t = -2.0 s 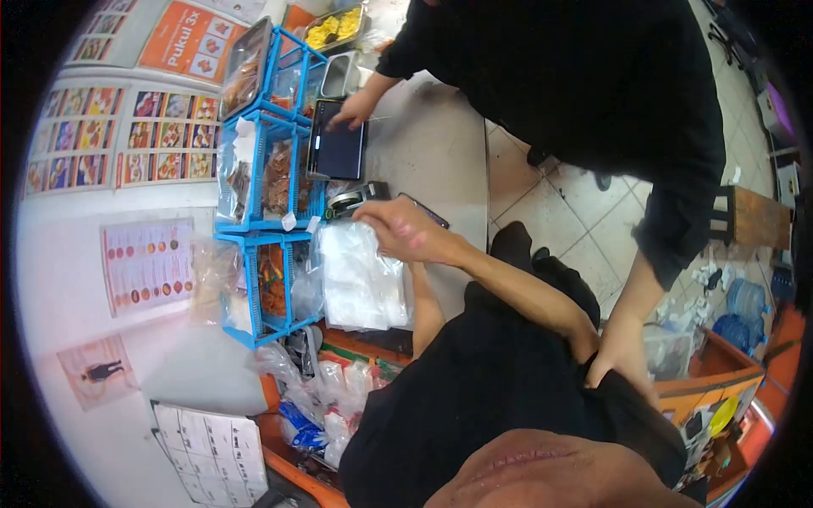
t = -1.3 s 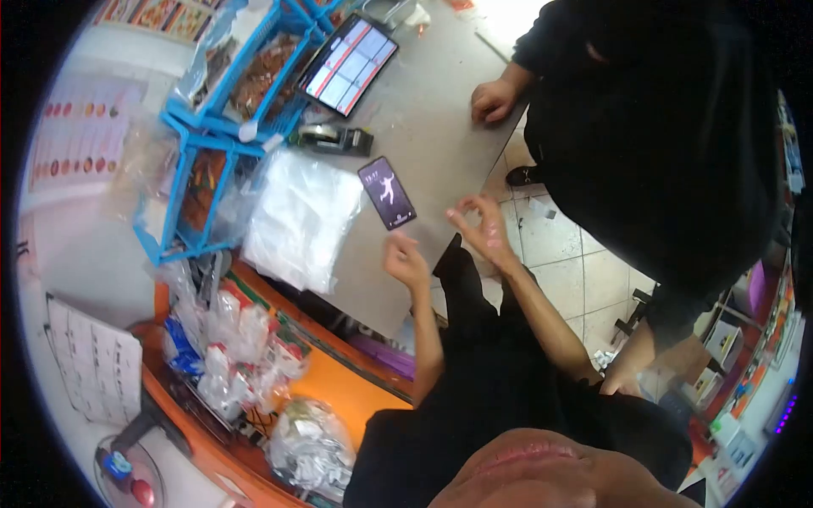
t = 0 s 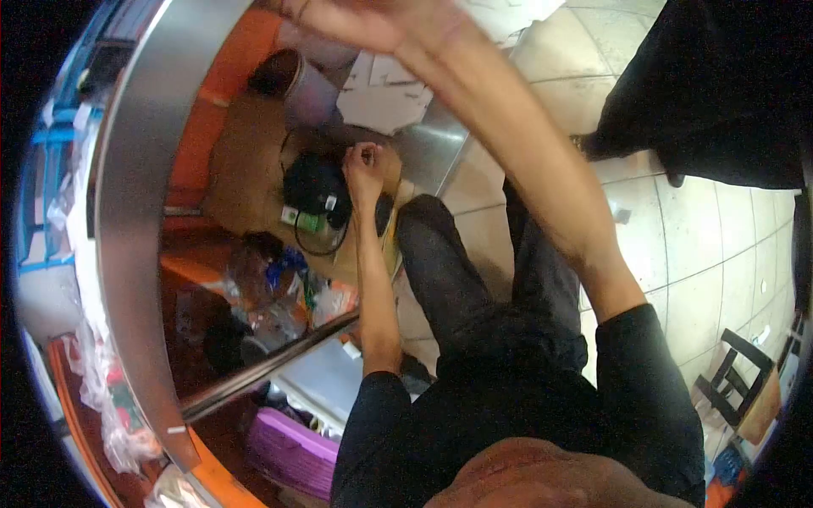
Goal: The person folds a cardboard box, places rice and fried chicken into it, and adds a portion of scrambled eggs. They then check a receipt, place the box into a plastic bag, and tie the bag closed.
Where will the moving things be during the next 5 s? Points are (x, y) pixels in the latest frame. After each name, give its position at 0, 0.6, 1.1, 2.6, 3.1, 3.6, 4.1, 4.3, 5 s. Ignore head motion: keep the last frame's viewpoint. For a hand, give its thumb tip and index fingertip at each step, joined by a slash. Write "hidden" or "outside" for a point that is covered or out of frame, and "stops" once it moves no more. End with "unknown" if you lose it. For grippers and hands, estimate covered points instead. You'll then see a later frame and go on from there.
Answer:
blue and orange cardboard box: hidden hidden (399, 55) (697, 29) hidden hidden hidden hidden hidden

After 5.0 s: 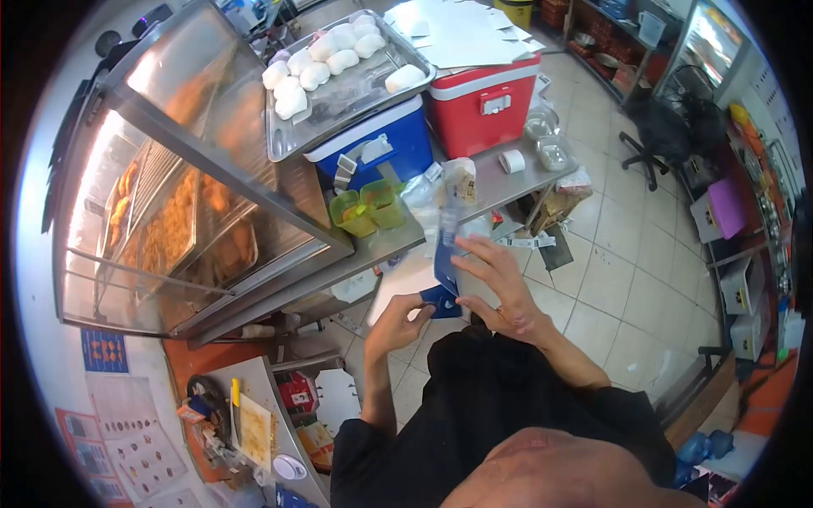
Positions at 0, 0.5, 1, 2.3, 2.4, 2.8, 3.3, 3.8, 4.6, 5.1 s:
blue and orange cardboard box: (432, 286) (449, 254) (449, 219) (456, 267) (460, 257) (408, 256) (422, 234) (398, 285) (316, 358) (279, 397)
left hand: (429, 304)/(436, 292) (425, 248)/(409, 232) (494, 219)/(481, 185) (409, 290)/(421, 288) (411, 275)/(421, 272) (419, 231)/(408, 230) (424, 202)/(426, 203) (398, 282)/(395, 273) (278, 377)/(265, 369) (257, 446)/(255, 454)
right hand: (457, 299)/(453, 269) (451, 186)/(454, 187) (483, 193)/(487, 191) (484, 287)/(464, 302) (489, 277)/(466, 282) (458, 210)/(438, 171) (484, 206)/(471, 182) (418, 280)/(405, 264) (297, 370)/(290, 365) (285, 403)/(262, 402)

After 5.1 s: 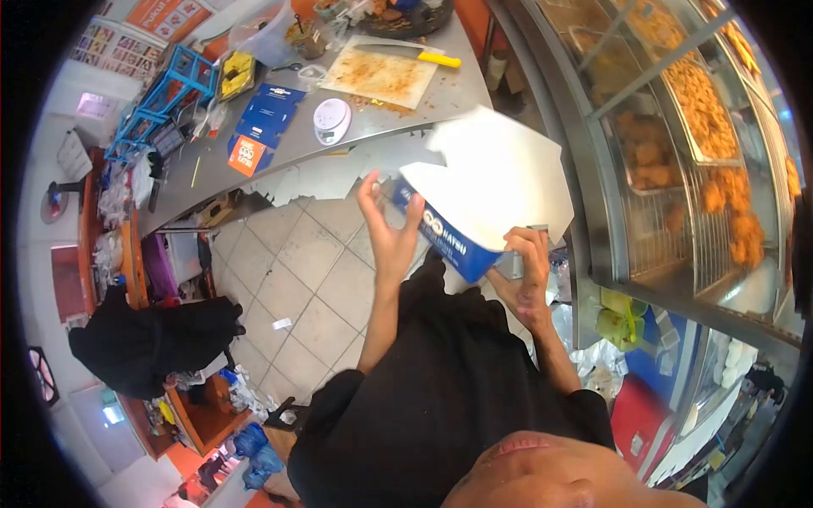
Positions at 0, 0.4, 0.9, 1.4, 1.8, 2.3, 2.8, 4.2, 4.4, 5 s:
blue and orange cardboard box: (476, 203) (377, 150) (378, 85) (390, 74) stops
blue and orange cardboard box: (263, 128) (263, 128) (263, 128) (277, 130) (256, 100) (360, 116) (575, 229) (611, 244) (597, 311) (610, 320)
left hand: (414, 195)/(392, 172) (330, 136)/(320, 117) (261, 96)/(252, 94) (258, 114)/(246, 108) (211, 97)/(217, 95) (304, 108)/(326, 105) (564, 175)/(572, 189) (607, 225)/(628, 222) (594, 290)/(637, 284) (612, 332)/(658, 338)
right hand: (489, 260)/(502, 237) (389, 131)/(401, 94) (380, 55)/(393, 45) (392, 64)/(409, 49) (300, 78)/(312, 65) (399, 88)/(385, 86) (500, 262)/(545, 262) (634, 283)/(645, 283) (650, 327)/(649, 326) (637, 348)/(635, 353)

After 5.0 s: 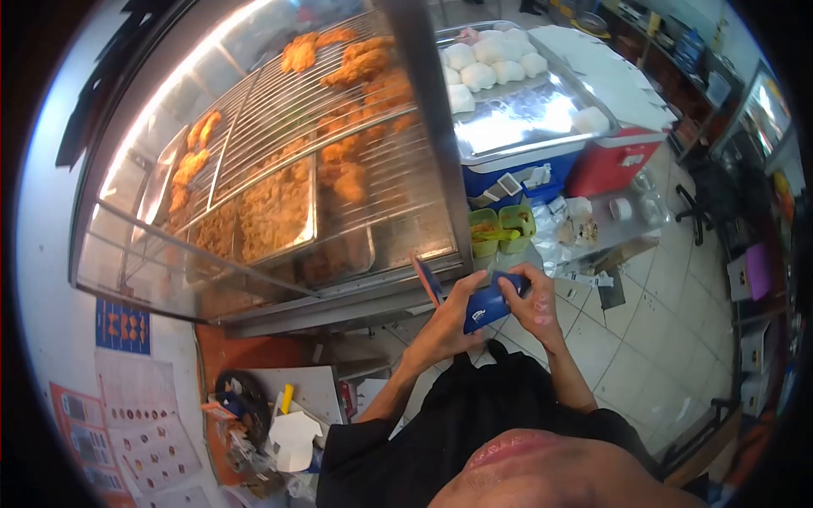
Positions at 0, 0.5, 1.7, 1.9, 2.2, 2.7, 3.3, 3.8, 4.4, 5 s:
blue and orange cardboard box: (483, 302) (472, 298) (543, 311) (555, 315) (567, 325) (599, 314) (608, 280) (610, 324) (581, 336) (566, 328)
left hand: (480, 329)/(482, 271) (476, 327)/(483, 267) (526, 335)/(545, 288) (539, 339)/(560, 301) (544, 348)/(569, 317) (592, 300)/(593, 297) (606, 278)/(608, 283) (580, 312)/(592, 311) (570, 320)/(586, 320) (562, 326)/(571, 300)
right hand: (501, 282)/(508, 280) (494, 286)/(500, 279) (575, 295)/(582, 278) (605, 305)/(612, 305) (621, 332)/(612, 329) (574, 364)/(610, 330) (592, 339)/(609, 323) (618, 330)/(638, 317) (606, 328)/(606, 321) (551, 355)/(567, 322)

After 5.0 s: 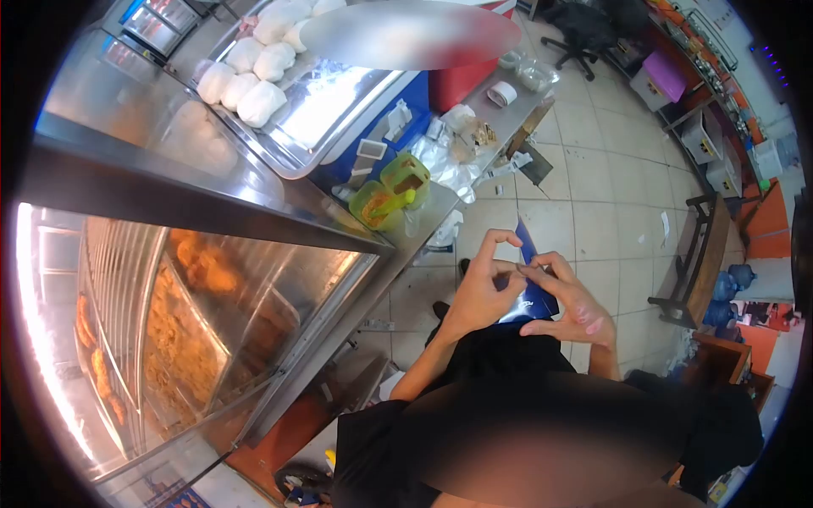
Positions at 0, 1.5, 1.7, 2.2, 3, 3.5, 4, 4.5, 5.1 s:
blue and orange cardboard box: hidden (376, 489) (376, 489) (376, 489) (376, 489) (376, 489) outside outside outside
blue and orange cardboard box: (530, 286) (509, 347) (531, 390) outside outside outside outside stops
left hand: (521, 276)/(515, 244) (527, 317)/(514, 316) (544, 360)/(532, 360) (517, 501)/(517, 500) outside outside outside outside outside
right hand: (529, 315)/(525, 273) (235, 88)/(229, 97) (242, 111)/(233, 114) (437, 306)/(397, 318) outside outside outside outside outside

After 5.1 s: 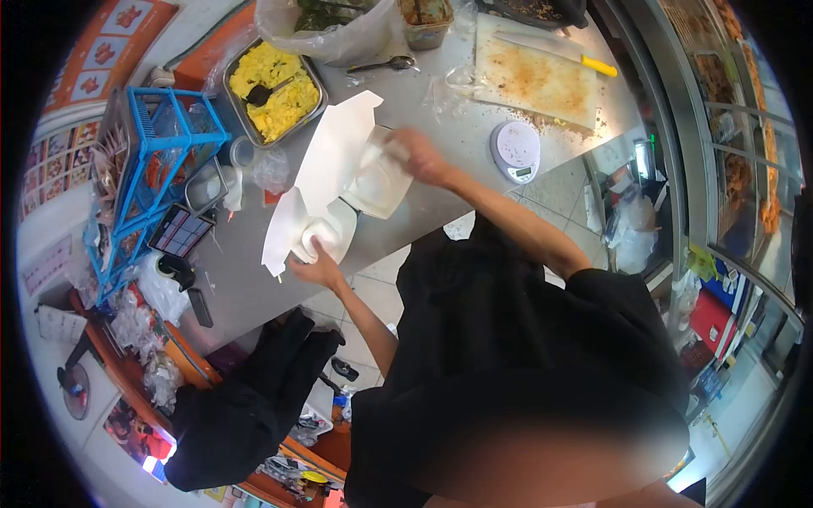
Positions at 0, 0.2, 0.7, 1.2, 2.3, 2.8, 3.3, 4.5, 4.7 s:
blue and orange cardboard box: (311, 231) (325, 219) (325, 219) (325, 219) hidden hidden hidden hidden hidden
wrapped white rice ball: (391, 150) (375, 177) (375, 177) hidden hidden hidden hidden hidden hidden
clear plastic glove: (451, 93) (462, 87) (580, 108) (678, 190) (714, 254) (708, 270) (689, 299) hidden hidden
left hand: (312, 234)/(288, 249) (305, 235)/(298, 241) (595, 178)/(609, 146) (686, 219)/(695, 219) (729, 252)/(732, 249) (726, 276)/(729, 274) (743, 301)/(745, 292) (788, 228)/(783, 216) (787, 221)/(781, 212)
right hand: (390, 158)/(388, 133) (469, 90)/(476, 79) (606, 157)/(599, 139) (708, 213)/(709, 202) (737, 261)/(734, 257) (726, 281)/(717, 280) (715, 314)/(707, 308) unknown

